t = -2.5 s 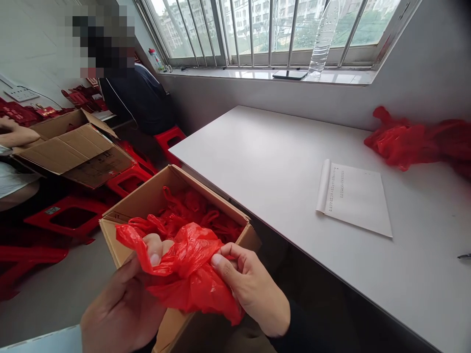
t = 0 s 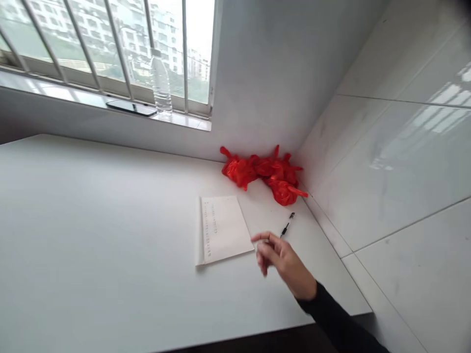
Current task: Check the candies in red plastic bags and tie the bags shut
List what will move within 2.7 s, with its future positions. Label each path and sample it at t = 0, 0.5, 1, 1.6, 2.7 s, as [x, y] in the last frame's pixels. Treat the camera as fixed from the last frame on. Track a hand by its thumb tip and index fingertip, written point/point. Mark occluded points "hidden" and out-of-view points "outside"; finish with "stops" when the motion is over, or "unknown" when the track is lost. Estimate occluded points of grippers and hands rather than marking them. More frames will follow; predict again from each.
red plastic bag of candies: [241, 174] [241, 172] [252, 238] [261, 283] [252, 303]
right hand: [258, 242]/[251, 244] [240, 181]/[241, 179] [272, 260]/[261, 237] [286, 289]/[276, 284] [293, 281]/[287, 283]

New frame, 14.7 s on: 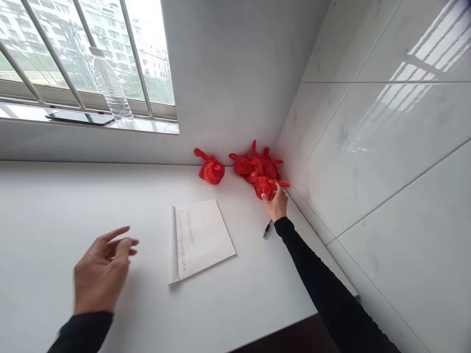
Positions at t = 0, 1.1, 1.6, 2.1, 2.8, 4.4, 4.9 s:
red plastic bag of candies: [266, 187] [214, 227] [218, 217] [222, 218] [218, 221] stops
left hand: [143, 229]/[141, 220] [211, 219]/[205, 203] [206, 213]/[198, 199] [200, 215]/[198, 210] [199, 215]/[194, 211] [189, 215]/[184, 208] [184, 214]/[177, 208]
right hand: [263, 195]/[271, 187] [222, 224]/[222, 200] [244, 206]/[239, 202] [243, 205]/[240, 203] [236, 210]/[235, 206] unknown

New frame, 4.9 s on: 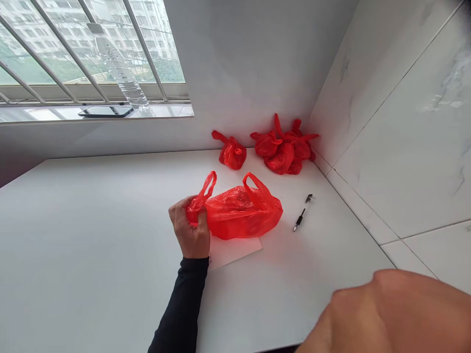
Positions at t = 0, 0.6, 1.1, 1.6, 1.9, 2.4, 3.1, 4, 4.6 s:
red plastic bag of candies: [240, 212] [232, 215] [237, 215] [230, 214] [224, 216] [222, 216] [219, 213] [222, 213] [228, 212]
left hand: [203, 205]/[195, 198] [192, 204]/[192, 201] [209, 216]/[212, 200] [186, 200]/[201, 199] [172, 205]/[196, 198] [191, 217]/[188, 215] [187, 218]/[182, 220] [193, 217]/[189, 205] [204, 218]/[199, 189]

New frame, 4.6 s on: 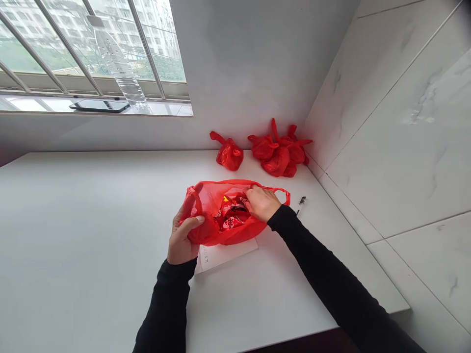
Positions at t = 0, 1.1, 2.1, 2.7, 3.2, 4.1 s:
red wrapped candy: hidden hidden hidden [244, 200] [253, 189] [251, 195]
left hand: [204, 216]/[199, 188] [201, 218]/[199, 198] [198, 214]/[193, 187] [197, 212]/[191, 188] [198, 213]/[194, 189] [198, 212]/[191, 195]
right hand: [247, 201]/[245, 200] [246, 230]/[246, 227] [246, 204]/[247, 204] [243, 207]/[243, 201] [246, 195]/[249, 195] [252, 198]/[245, 195]

